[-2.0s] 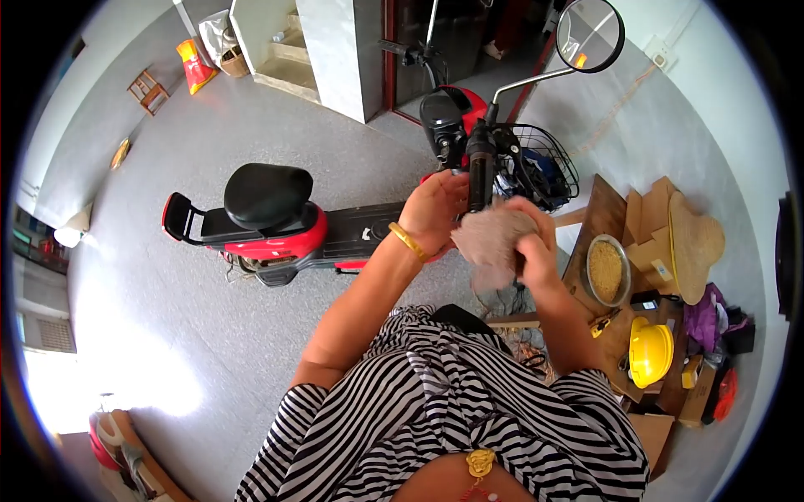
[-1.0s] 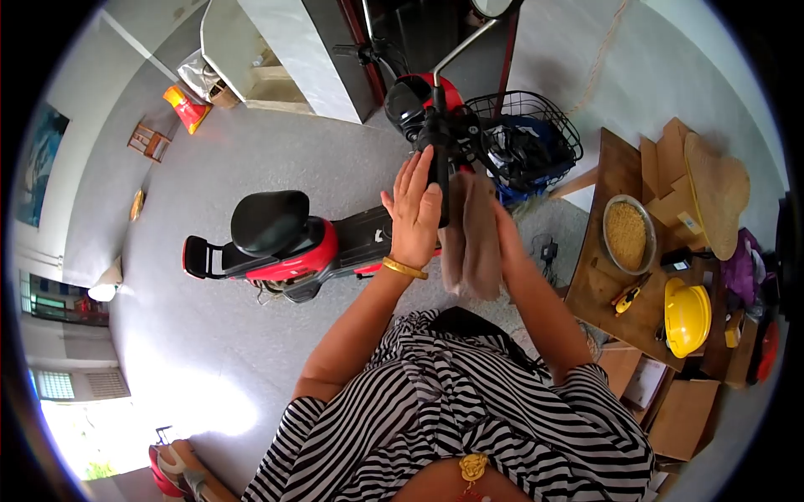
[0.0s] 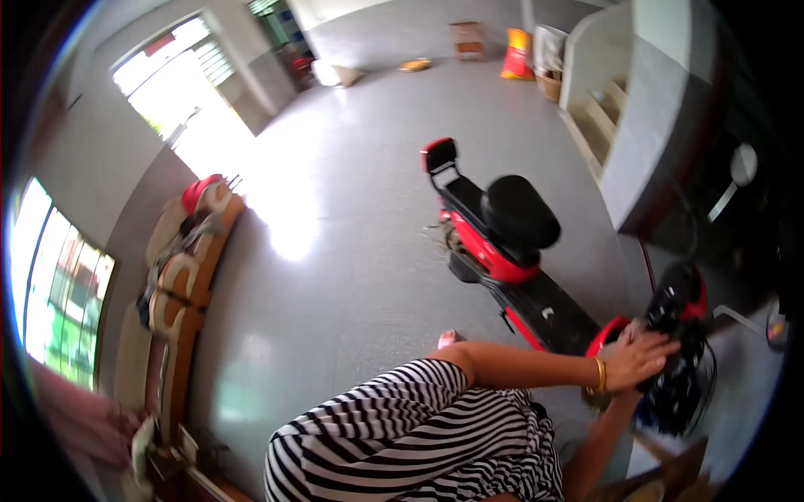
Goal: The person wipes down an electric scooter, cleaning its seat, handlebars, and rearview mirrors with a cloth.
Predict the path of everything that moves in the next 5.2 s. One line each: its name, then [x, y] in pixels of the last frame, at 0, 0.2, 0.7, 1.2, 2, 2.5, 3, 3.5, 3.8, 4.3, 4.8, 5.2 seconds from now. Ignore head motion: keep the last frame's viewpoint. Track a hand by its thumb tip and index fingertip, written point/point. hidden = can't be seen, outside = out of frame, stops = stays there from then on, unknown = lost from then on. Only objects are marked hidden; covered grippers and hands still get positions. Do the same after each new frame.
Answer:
brown cleaning cloth: [632, 334] [619, 331] [550, 304] [627, 279] [686, 278] [674, 263] [611, 300] [616, 366] [644, 405] [710, 353] [702, 278] [678, 330]
left hand: [659, 369]/[671, 344] [612, 360]/[621, 321] [545, 270]/[556, 273] [623, 262]/[630, 262] [704, 311]/[709, 303] [672, 288]/[679, 273] [629, 281]/[628, 278] [644, 346]/[632, 347] [668, 325]/[675, 337] [662, 375]/[665, 334] [652, 378]/[671, 332] [649, 374]/[669, 331]
right hand: [653, 358]/[645, 339] [645, 347]/[627, 329] [674, 371]/[659, 346] [662, 366]/[655, 354] [657, 381]/[647, 366] [661, 374]/[649, 365] [640, 331]/[620, 322] [629, 351]/[615, 346] [658, 396]/[650, 382] [707, 356]/[709, 348] [702, 277]/[696, 271] [687, 325]/[676, 320]

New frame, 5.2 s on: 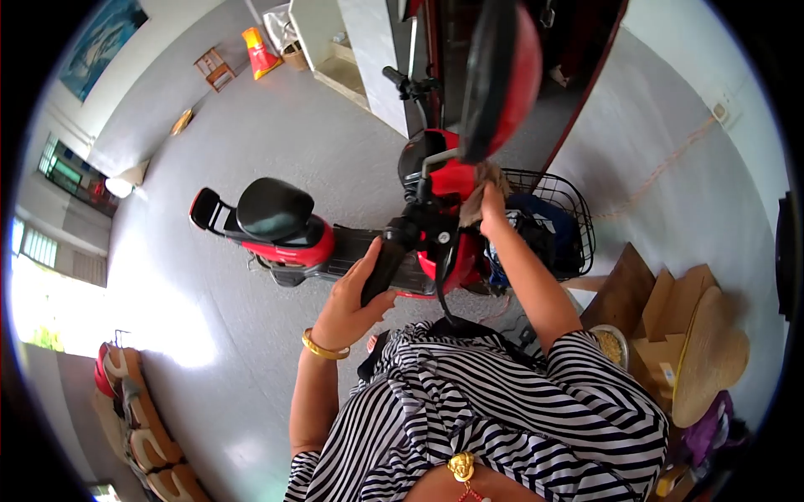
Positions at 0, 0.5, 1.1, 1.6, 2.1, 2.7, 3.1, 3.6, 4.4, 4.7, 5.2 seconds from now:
brown cleaning cloth: [482, 192] [473, 145] [466, 207] [471, 151] [394, 142] [389, 206] [388, 158] [447, 123] [476, 148] [442, 152] [467, 181]
left hand: [391, 298]/[381, 239] [385, 299]/[374, 244] [387, 296]/[375, 243] [389, 295]/[374, 244] [376, 287]/[373, 265] [375, 290]/[375, 269] stops
right hand: [487, 181]/[474, 185] [473, 133]/[468, 137] [480, 193]/[466, 190] [457, 162]/[472, 156] [403, 151]/[411, 137] [406, 206]/[404, 192] [393, 162]/[395, 148] [458, 130]/[456, 111] [507, 162]/[490, 123] [463, 163]/[446, 132] [469, 194]/[469, 165]

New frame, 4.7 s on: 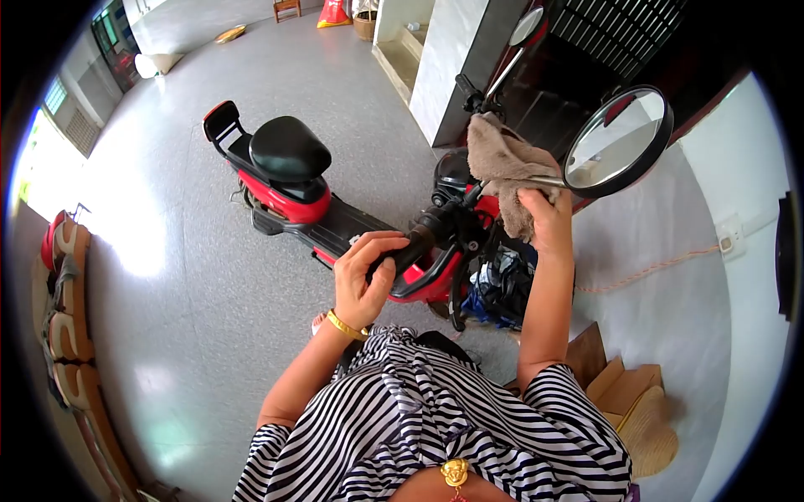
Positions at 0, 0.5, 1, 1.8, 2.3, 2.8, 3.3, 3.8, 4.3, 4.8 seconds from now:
brown cleaning cloth: [509, 169] [508, 204] [488, 201] [662, 124] [570, 191] [548, 288] [340, 157] [498, 175] [505, 177] [431, 180]
left hand: [391, 264]/[402, 244] [389, 265]/[401, 246] [386, 262]/[399, 243] [383, 261]/[396, 242] [382, 261]/[393, 241] [382, 266]/[385, 241] [349, 177]/[361, 170] [490, 183]/[498, 170] [482, 189]/[493, 158] [440, 185]/[441, 165]
right hand: [522, 187]/[520, 155] [506, 216]/[516, 191] [481, 224]/[489, 196] [658, 158]/[679, 116] [621, 157]/[589, 134] [555, 302]/[562, 251] [475, 266]/[501, 232] [461, 270]/[478, 243] [451, 274]/[474, 244] [452, 273]/[473, 241]

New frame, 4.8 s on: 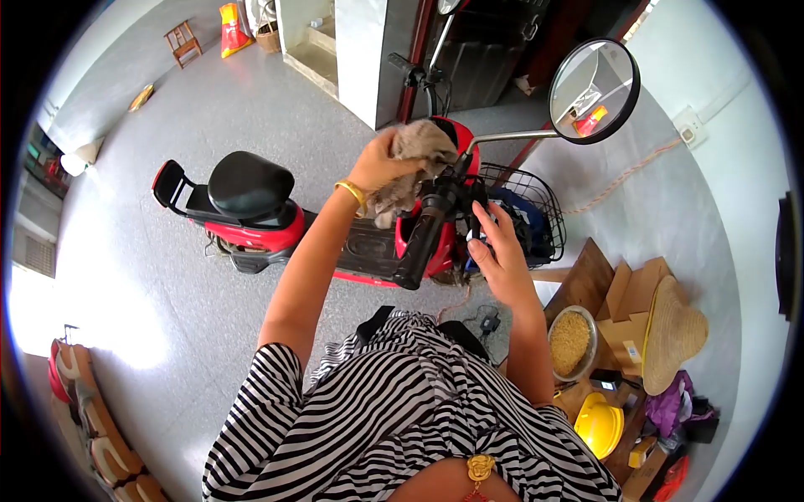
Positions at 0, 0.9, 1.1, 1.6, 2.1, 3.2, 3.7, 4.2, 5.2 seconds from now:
brown cleaning cloth: [412, 163] [433, 165] [415, 186] [401, 169] [427, 178] [423, 192] [431, 279] [400, 305] [406, 255]
left hand: [423, 166]/[414, 147] [456, 146]/[445, 144] [434, 160]/[429, 163] [391, 136]/[408, 143] [429, 167]/[432, 161] [431, 170]/[439, 172] [406, 228]/[437, 227] [399, 292]/[408, 274] [386, 230]/[433, 222]
right hand: [472, 242]/[478, 207] [472, 242]/[477, 206] [472, 242]/[477, 206] [474, 242]/[477, 205] [472, 241]/[477, 206] [481, 240]/[484, 207] [485, 236]/[484, 204] [416, 313]/[406, 278] [415, 290]/[412, 256]

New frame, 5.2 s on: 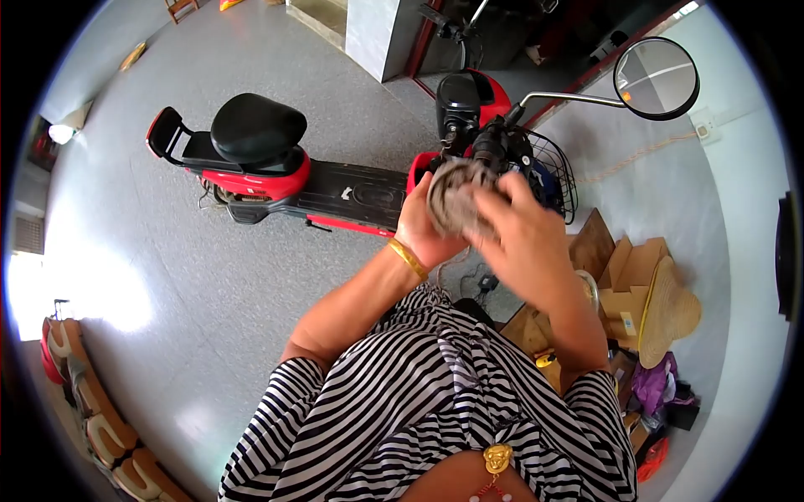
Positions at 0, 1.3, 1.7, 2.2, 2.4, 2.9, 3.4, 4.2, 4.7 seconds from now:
brown cleaning cloth: [461, 197] [516, 263] [591, 248] [593, 197] [566, 161] [496, 146] [506, 182] [559, 122] [562, 142]
left hand: [434, 172]/[484, 168] [380, 167]/[435, 157] [353, 170]/[405, 146] [380, 221]/[366, 175] [367, 227]/[340, 230] [407, 211]/[394, 220] [447, 214]/[442, 226] [478, 193]/[479, 162] [483, 199]/[490, 169]
right hand: [477, 231]/[476, 196] [542, 284]/[533, 237] [622, 258]/[608, 240] [616, 203]/[608, 190] [577, 165]/[579, 142] [519, 163]/[513, 127] [529, 208]/[523, 170] [569, 118]/[562, 101] [573, 159]/[584, 129]

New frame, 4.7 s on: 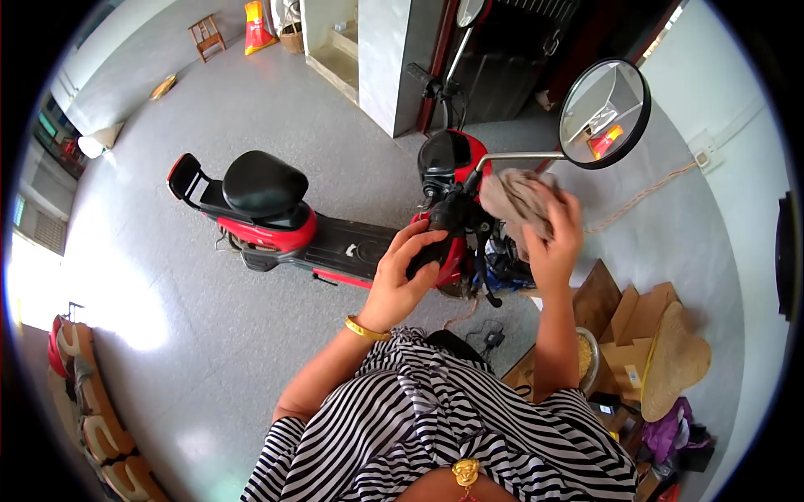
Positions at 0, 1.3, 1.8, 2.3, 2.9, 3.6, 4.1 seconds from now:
brown cleaning cloth: [518, 203] [525, 180] [524, 179] [485, 175] [528, 163] [487, 180] [482, 192]
left hand: [434, 268]/[442, 238] [427, 269]/[447, 246] [429, 267]/[449, 248] [432, 265]/[448, 246] [424, 266]/[439, 243] [422, 266]/[438, 245] [414, 254]/[428, 232]
right hand: [532, 220]/[540, 187] [532, 186]/[543, 163] [533, 184]/[549, 162] [495, 184]/[499, 161] [565, 131]/[551, 128] [495, 158]/[490, 156] [489, 192]/[492, 182]

